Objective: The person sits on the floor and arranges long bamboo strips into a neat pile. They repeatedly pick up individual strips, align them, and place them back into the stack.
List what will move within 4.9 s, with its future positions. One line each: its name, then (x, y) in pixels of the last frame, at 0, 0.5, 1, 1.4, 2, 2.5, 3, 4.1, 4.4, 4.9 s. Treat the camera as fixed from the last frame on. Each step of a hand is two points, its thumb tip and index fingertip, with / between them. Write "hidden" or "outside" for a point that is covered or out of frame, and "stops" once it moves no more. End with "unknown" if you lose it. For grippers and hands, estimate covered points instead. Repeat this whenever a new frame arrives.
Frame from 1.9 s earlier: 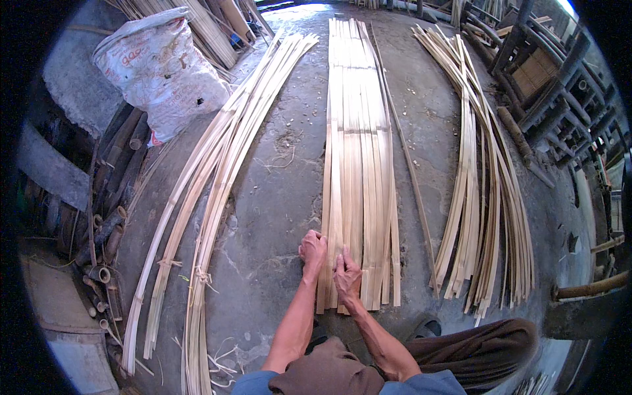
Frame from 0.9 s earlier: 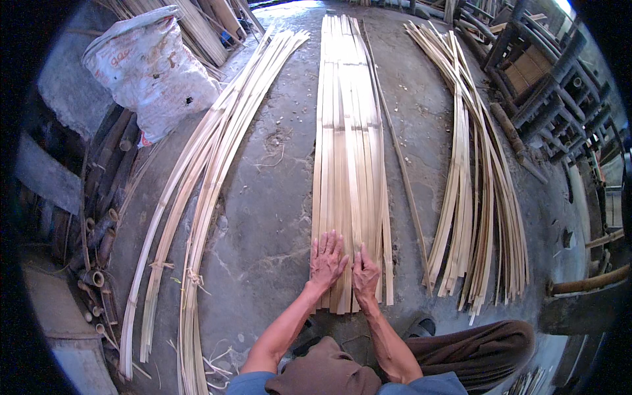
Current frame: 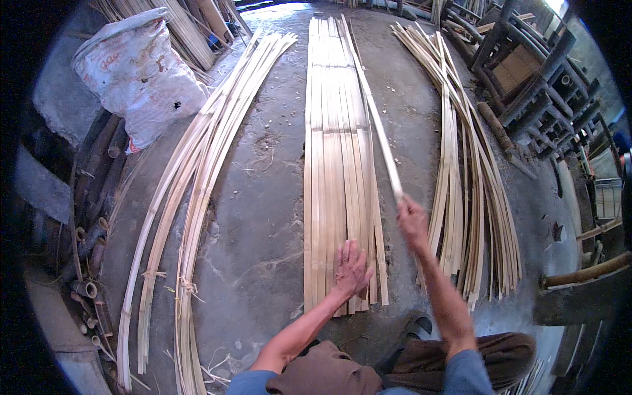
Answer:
long pale bamboo strip: (378, 126) (397, 141) (374, 155) (378, 159) (374, 164) (375, 188) (378, 187) (381, 162) (386, 160) (391, 172)
long pale bamboo strip: (373, 173) (382, 157) (353, 154) (350, 154) (351, 159) (347, 184) (349, 183) hidden hidden hidden
left hand: (370, 270)/(363, 251) (385, 267)/(381, 254) (349, 248)/(340, 259) (345, 252)/(337, 263) (345, 254)/(337, 266) (342, 252)/(335, 265) (344, 253)/(341, 265) (379, 270)/(379, 249) stops
right hand: (400, 203)/(399, 199) (429, 241)/(429, 232) (381, 255)/(384, 243) (385, 263)/(389, 250) (377, 264)/(381, 252) (378, 266)/(383, 253) (383, 266)/(391, 253) (391, 259)/(387, 260) (393, 261)/(399, 250) (384, 261)/(392, 248)

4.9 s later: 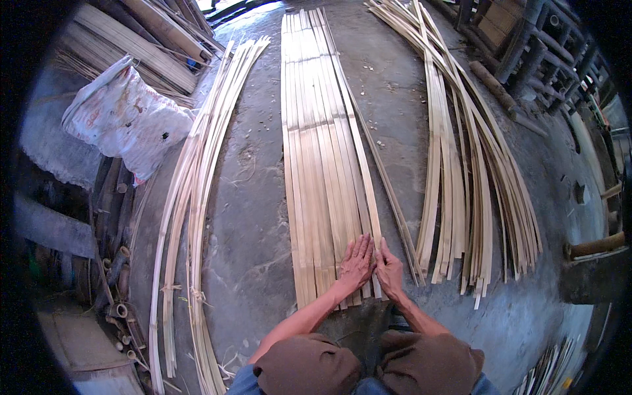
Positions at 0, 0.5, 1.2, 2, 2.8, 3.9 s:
left hand: (374, 262)/(370, 239) (367, 261)/(364, 239) (374, 263)/(371, 241) (376, 265)/(373, 241) (375, 266)/(373, 242) (373, 247)/(369, 240)
right hand: (378, 252)/(385, 237) (373, 255)/(375, 241) (388, 244)/(392, 228) (381, 253)/(388, 238) stops

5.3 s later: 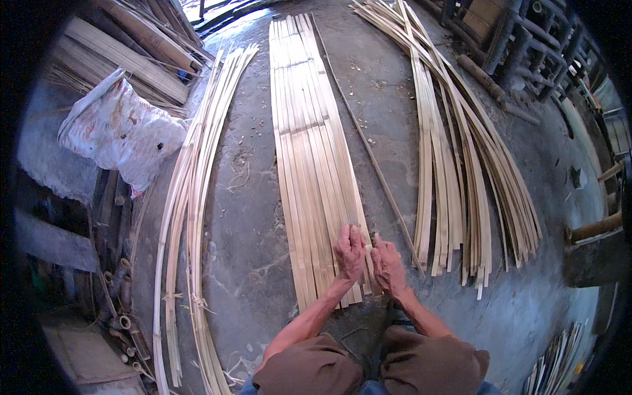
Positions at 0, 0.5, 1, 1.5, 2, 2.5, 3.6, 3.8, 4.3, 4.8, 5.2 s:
narrow bamboo strip with a dark side: (369, 151) (369, 151) (369, 151) (369, 151) (370, 152) (356, 147) (381, 155) (381, 155) (381, 155) (381, 155) (373, 150)
long pale bamboo strip: (346, 156) (362, 142) (357, 150) (361, 154) (356, 153) (356, 153) (358, 153) (357, 154) (357, 163) (348, 155) (348, 155)
left hand: (354, 226)/(359, 236) (371, 238)/(364, 229) (380, 255)/(373, 232) (379, 255)/(373, 233) (379, 255)/(381, 236) (392, 271)/(385, 238) (378, 245)/(369, 224) (375, 245)/(368, 224) (373, 246)/(369, 223) (382, 249)/(380, 227) (387, 251)/(382, 227)
right hand: (372, 252)/(377, 235) (387, 248)/(390, 235) (385, 253)/(388, 238) (389, 262)/(390, 247) (393, 261)/(396, 243) (395, 260)/(394, 237) (384, 248)/(387, 232) (380, 252)/(383, 236) (381, 252)/(384, 235) (397, 240)/(403, 223) (403, 237)/(407, 238)

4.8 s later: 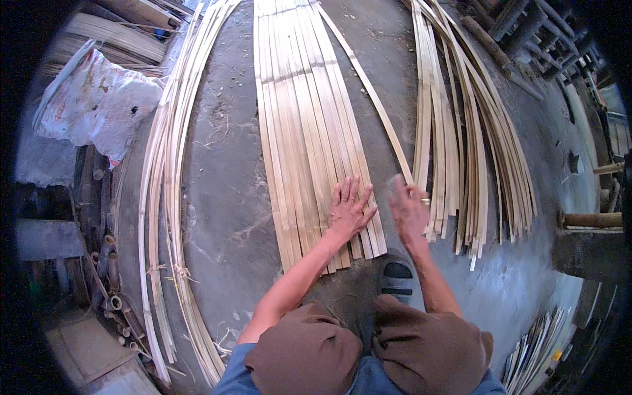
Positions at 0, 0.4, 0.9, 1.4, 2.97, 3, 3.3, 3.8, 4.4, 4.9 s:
narrow bamboo strip with a dark side: (381, 114) (368, 100) (355, 100) (358, 106) (342, 76) (342, 75) (336, 88) (340, 100) stops
long pale bamboo strip: (353, 118) (353, 118) (353, 118) (353, 118) (353, 118) (353, 118) (353, 118) (323, 94) (362, 151) (362, 151)
left hand: (373, 209)/(371, 185) (378, 211)/(373, 185) (374, 211)/(370, 186) (374, 211)/(369, 185) (359, 205)/(345, 182) (356, 204)/(342, 181) (348, 204)/(337, 183) (345, 206)/(337, 184) (339, 206)/(333, 185) (335, 205)/(331, 185)
right hand: (389, 201)/(397, 182) (396, 197)/(399, 198) (383, 207)/(388, 192) (380, 207)/(384, 191) (384, 220)/(388, 200) (382, 218)/(386, 199) (368, 206)/(373, 189) (365, 212)/(371, 195) (352, 228)/(354, 208) (349, 226)/(349, 206)

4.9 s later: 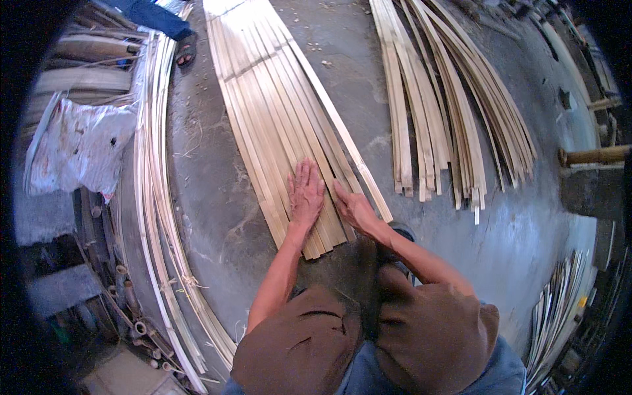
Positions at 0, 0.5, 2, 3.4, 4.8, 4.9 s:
long pale bamboo strip: hidden hidden (284, 84) (264, 68) (250, 91) (250, 95)
left hand: (321, 182)/(312, 163) (316, 183)/(310, 163) (322, 184)/(315, 165) (317, 165)/(329, 163) (296, 177)/(308, 179) (295, 178)/(307, 182)
right hand: (339, 200)/(335, 180) (333, 201)/(331, 180) (339, 207)/(338, 178) (337, 210)/(329, 182) (316, 219)/(306, 195) (314, 221)/(303, 198)

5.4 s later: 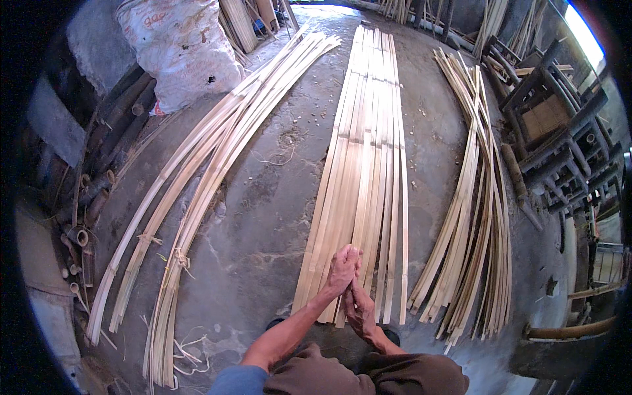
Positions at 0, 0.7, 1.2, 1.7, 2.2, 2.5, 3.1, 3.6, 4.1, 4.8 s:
long pale bamboo strip: (365, 166) (364, 157) (335, 151) (325, 160) (322, 160) (324, 162) (321, 163) (315, 189) (311, 182) (332, 167)
left hand: (356, 248)/(361, 255) (353, 245)/(350, 257) (322, 235)/(318, 246) (303, 246)/(299, 252) (304, 243)/(298, 228) (307, 244)/(298, 228) (306, 245)/(295, 229) (307, 242)/(304, 233) (300, 239)/(296, 238) (313, 249)/(304, 245)
right hand: (347, 293)/(351, 274) (344, 299)/(351, 277) (344, 301)/(347, 284) (342, 302)/(343, 287) (342, 303)/(341, 289) (341, 304)/(340, 290) (340, 305)/(338, 292) (373, 273)/(370, 266) (294, 269)/(298, 272) (313, 258)/(317, 259)

